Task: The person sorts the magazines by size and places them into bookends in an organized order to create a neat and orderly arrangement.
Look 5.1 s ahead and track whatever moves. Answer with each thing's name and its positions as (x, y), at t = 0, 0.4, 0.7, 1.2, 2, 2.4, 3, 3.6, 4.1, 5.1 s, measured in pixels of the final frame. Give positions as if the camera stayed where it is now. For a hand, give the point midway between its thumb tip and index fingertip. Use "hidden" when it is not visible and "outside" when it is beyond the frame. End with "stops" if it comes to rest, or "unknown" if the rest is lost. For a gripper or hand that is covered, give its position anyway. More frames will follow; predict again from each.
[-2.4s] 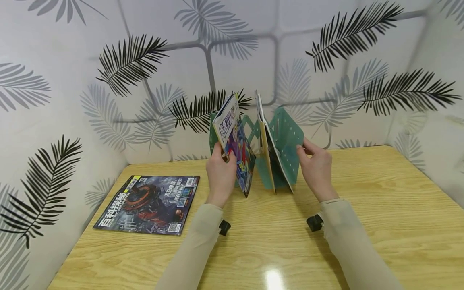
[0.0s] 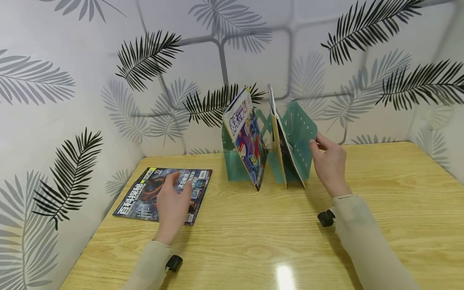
dark magazine with red robot cover: (165, 195) (165, 195) (165, 195) (165, 195) (165, 194) (165, 194) (171, 190) (173, 189) stops
left hand: (190, 174) (173, 182) (165, 186) (148, 192) (137, 198) (131, 200) (135, 195) (140, 192) (144, 190) (151, 187)

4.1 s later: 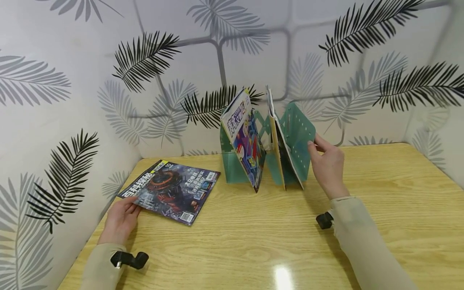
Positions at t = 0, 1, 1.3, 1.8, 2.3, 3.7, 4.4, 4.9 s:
dark magazine with red robot cover: (172, 190) (172, 190) (172, 189) (172, 188) (173, 185) (174, 172) (176, 166) (178, 165)
left hand: (141, 192) (148, 189) (153, 186) (155, 186) (156, 179) (158, 162) (164, 158) (169, 161)

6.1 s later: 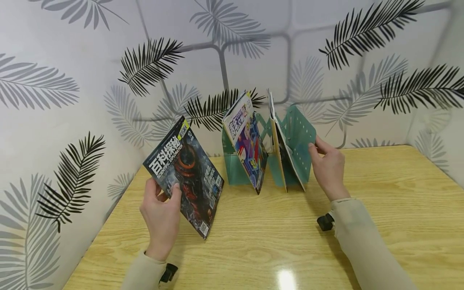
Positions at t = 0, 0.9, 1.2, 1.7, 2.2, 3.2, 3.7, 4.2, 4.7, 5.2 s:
dark magazine with red robot cover: (186, 175) (196, 187) (201, 193) (211, 198) (218, 199) (240, 186) (243, 182) (247, 179) (244, 175) (246, 170)
left hand: (179, 177) (188, 193) (193, 201) (200, 209) (206, 211) (225, 197) (228, 191) (231, 185) (232, 180) (235, 173)

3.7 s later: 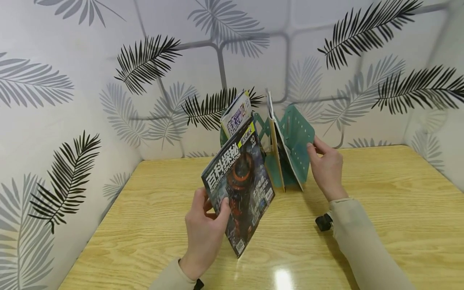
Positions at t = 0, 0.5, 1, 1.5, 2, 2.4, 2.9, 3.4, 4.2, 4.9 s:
dark magazine with red robot cover: (241, 182) (245, 179) (242, 175) (244, 170) (247, 163) (248, 160) (251, 156) (255, 153) (257, 150) (258, 145)
left hand: (226, 191) (230, 185) (230, 180) (233, 173) (239, 166) (242, 164) (245, 160) (249, 156) (251, 150) (253, 145)

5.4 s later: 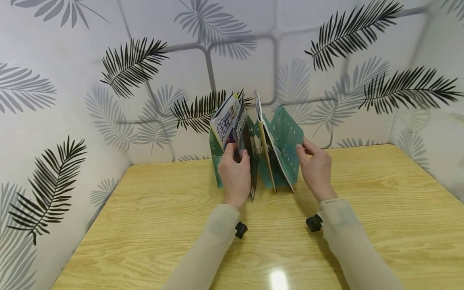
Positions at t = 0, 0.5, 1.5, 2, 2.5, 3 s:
left hand: (245, 148) (246, 147) (245, 147) (243, 153) (238, 157) (233, 158)

